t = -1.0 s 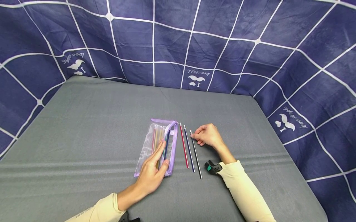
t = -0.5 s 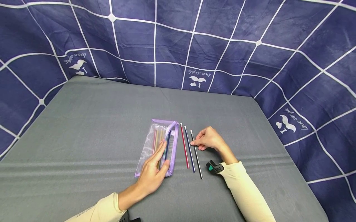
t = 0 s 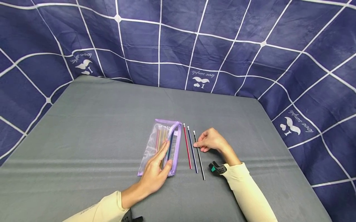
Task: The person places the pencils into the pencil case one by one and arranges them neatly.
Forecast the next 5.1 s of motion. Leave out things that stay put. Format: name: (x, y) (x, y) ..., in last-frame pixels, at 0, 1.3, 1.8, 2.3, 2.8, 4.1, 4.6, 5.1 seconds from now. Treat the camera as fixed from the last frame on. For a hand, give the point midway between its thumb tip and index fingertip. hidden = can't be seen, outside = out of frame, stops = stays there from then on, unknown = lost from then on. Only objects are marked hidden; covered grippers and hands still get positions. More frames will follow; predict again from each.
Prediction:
black pencil: (199, 155) (200, 147) (200, 140) (197, 138) (191, 138) (176, 147) (172, 149) (159, 144)
right hand: (195, 147) (197, 137) (201, 130) (199, 129) (194, 129) (176, 139) (173, 142) (173, 141)

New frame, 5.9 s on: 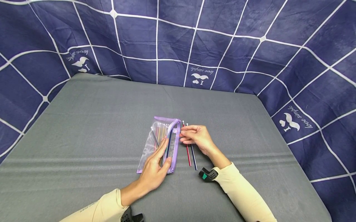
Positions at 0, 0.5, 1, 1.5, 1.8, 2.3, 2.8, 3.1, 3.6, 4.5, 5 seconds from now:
blue pencil: (192, 147) (192, 147) (192, 147) (192, 147) (192, 147) (191, 147) (192, 147) (192, 147) (194, 147) (194, 141) (188, 138)
right hand: (179, 132) (185, 130) (188, 132) (188, 137) (188, 138) (188, 139) (188, 139) (189, 139) (190, 139) (194, 133) (191, 130)

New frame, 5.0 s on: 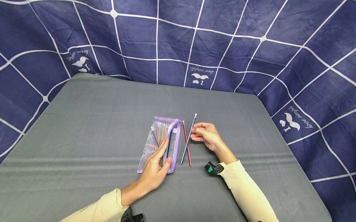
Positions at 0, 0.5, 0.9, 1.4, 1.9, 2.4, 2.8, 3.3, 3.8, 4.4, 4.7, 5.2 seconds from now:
blue pencil: (189, 138) (184, 138) (182, 138) (180, 140) (175, 143) (173, 144) (169, 147) hidden hidden hidden hidden hidden
right hand: (191, 130) (188, 130) (184, 132) (183, 133) (178, 136) (175, 138) (171, 138) (173, 136) (177, 132) (185, 129) (186, 130) (186, 132)

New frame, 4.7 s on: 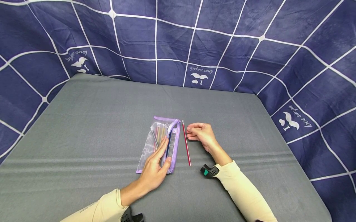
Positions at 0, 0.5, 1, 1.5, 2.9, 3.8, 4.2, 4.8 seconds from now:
red pencil: (186, 143) (186, 143) (186, 143) (186, 144) (187, 142) (187, 139) (186, 138) (181, 137)
right hand: (185, 129) (186, 132) (184, 136) (183, 139) (185, 138) (186, 134) (186, 133) (183, 132)

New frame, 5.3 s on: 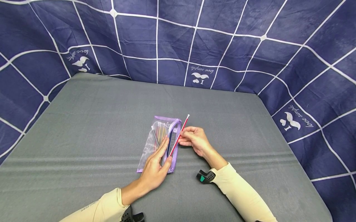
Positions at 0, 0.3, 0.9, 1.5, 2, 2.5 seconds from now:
red pencil: (179, 138) (177, 139) (174, 142) (172, 144) (169, 145) hidden
right hand: (179, 134) (178, 136) (174, 140) (171, 141) (169, 140) (167, 142)

